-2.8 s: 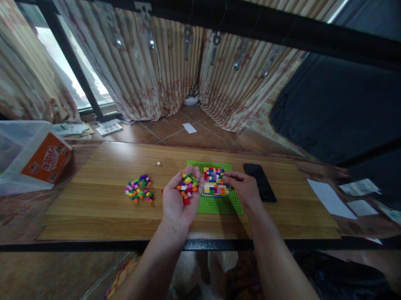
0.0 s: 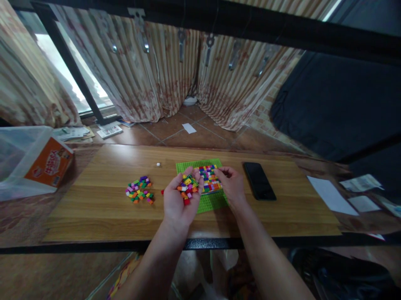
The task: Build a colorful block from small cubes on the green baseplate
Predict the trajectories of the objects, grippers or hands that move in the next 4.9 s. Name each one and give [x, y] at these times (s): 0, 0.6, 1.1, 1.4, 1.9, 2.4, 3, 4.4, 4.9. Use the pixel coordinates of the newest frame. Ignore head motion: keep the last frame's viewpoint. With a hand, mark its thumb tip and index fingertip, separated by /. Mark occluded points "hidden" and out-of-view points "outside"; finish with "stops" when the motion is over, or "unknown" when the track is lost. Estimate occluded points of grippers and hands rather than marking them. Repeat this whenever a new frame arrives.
right hand: [215, 169]/[217, 172] [214, 175]/[215, 179] [218, 172]/[215, 171] [217, 173]/[216, 172] [215, 172]/[215, 170] [211, 171]/[213, 167] [211, 180]/[206, 177] [219, 172]/[216, 170] [214, 171]/[213, 171]

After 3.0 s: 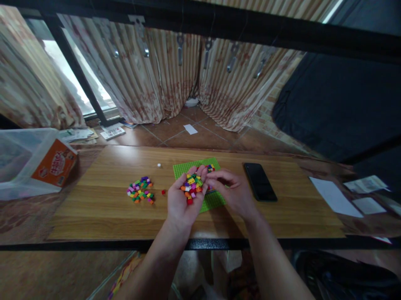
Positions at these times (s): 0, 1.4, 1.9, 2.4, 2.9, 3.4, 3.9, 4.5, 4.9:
handful of colorful cubes: [192, 187] [184, 187] [184, 187] [183, 187] [183, 187] [179, 186] [189, 189] [196, 192] [195, 191]
small yellow cube: hidden hidden hidden hidden hidden hidden hidden [200, 178] [223, 167]
left hand: [188, 174]/[193, 167] [180, 175]/[185, 166] [179, 174]/[184, 166] [179, 174]/[184, 168] [178, 174]/[183, 167] [175, 173]/[180, 167] [185, 174]/[191, 169] [193, 177]/[199, 171] [192, 176]/[199, 172]
right hand: [210, 180]/[206, 178] [219, 173]/[216, 171] [214, 172]/[213, 171] [211, 172]/[212, 173] [211, 171]/[212, 171] [204, 172]/[201, 164] [217, 175]/[210, 171] [205, 180]/[200, 179] [225, 168]/[225, 169]

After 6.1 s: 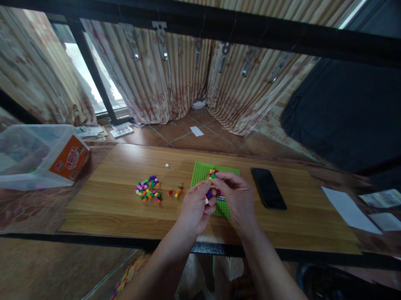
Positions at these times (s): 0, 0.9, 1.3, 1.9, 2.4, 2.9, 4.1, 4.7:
small green cube: [213, 177] [239, 172] [225, 179] hidden hidden hidden hidden hidden
small yellow cube: [211, 180] [207, 179] [205, 178] [205, 179] [211, 183] [218, 185] [231, 181] [229, 184]
left hand: [214, 181]/[212, 187] [213, 181]/[210, 185] [210, 179]/[207, 183] [210, 180]/[208, 185] [216, 185]/[210, 189] [222, 187]/[218, 191] [215, 185]/[219, 185] [212, 185]/[217, 185]
right hand: [214, 180]/[217, 176] [238, 172]/[235, 174] [226, 180]/[224, 181] [223, 180]/[227, 175] [231, 176]/[233, 171] [222, 189]/[219, 182] [232, 182]/[229, 182] [231, 178]/[233, 174]

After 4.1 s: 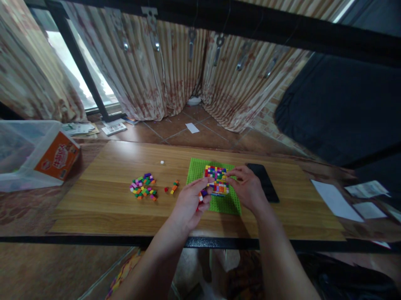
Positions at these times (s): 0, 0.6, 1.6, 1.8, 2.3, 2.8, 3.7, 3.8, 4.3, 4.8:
handful of colorful cubes: [204, 194] [202, 194] [197, 189] [193, 191] [194, 190] [198, 195] [186, 192] stops
small orange cube: hidden hidden hidden hidden [205, 175] [206, 175] [216, 176] [211, 176] [206, 176] [206, 178]
small pale pink cube: hidden hidden hidden hidden hidden [204, 178] [191, 176] stops
left hand: [210, 181]/[214, 181] [207, 181]/[212, 181] [194, 175]/[199, 171] [194, 175]/[199, 171] [190, 175]/[195, 171] [205, 177]/[206, 181] [192, 177]/[194, 180] stops
right hand: [227, 178]/[224, 178] [226, 173]/[228, 170] [224, 174]/[220, 174] [198, 191]/[194, 190] [205, 181]/[204, 181] [207, 179]/[206, 179] [216, 175]/[216, 173] [213, 176]/[212, 176] [209, 177]/[206, 178] [208, 177]/[205, 181]

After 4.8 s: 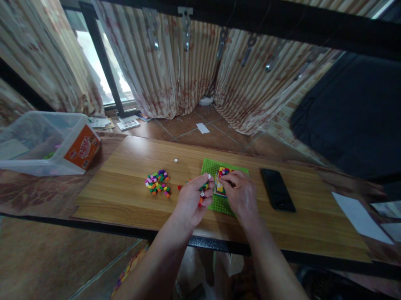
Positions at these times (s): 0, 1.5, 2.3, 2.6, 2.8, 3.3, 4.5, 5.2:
handful of colorful cubes: [202, 193] [204, 192] [205, 193] [203, 192] [202, 189] [203, 192] [205, 192] [213, 197]
small pale pink cube: [209, 177] [224, 178] [222, 179] hidden hidden hidden hidden hidden
small white cube: hidden hidden hidden hidden hidden hidden [210, 181] [219, 181]
left hand: [209, 177]/[213, 180] [211, 177]/[214, 177] [211, 178]/[215, 179] [207, 178]/[212, 178] [202, 175]/[208, 174] [202, 172]/[210, 170] [204, 175]/[210, 174] [225, 181]/[220, 187]
right hand: [222, 178]/[219, 182] [227, 180]/[225, 180] [223, 178]/[223, 180] [226, 177]/[225, 179] [227, 178]/[224, 179] [206, 192]/[200, 184] [212, 184]/[210, 185] [221, 182]/[218, 185]

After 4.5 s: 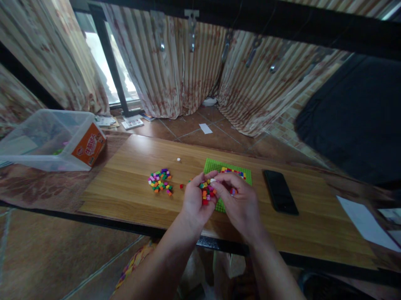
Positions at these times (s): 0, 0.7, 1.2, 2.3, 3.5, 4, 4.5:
handful of colorful cubes: [207, 192] [215, 196] [208, 190] [210, 194] [212, 193] stops
small white cube: [212, 180] [221, 180] [213, 177] [214, 179] [230, 183] [228, 180] [227, 180]
left hand: [206, 175]/[213, 174] [227, 181]/[222, 187] [216, 176]/[215, 181] [217, 179]/[216, 183] [217, 179]/[221, 182] [216, 178]/[220, 181] [213, 174]/[223, 183]
right hand: [214, 184]/[212, 184] [224, 182]/[220, 185] [236, 180]/[233, 180] [227, 179]/[227, 182] [233, 182]/[233, 182] stops

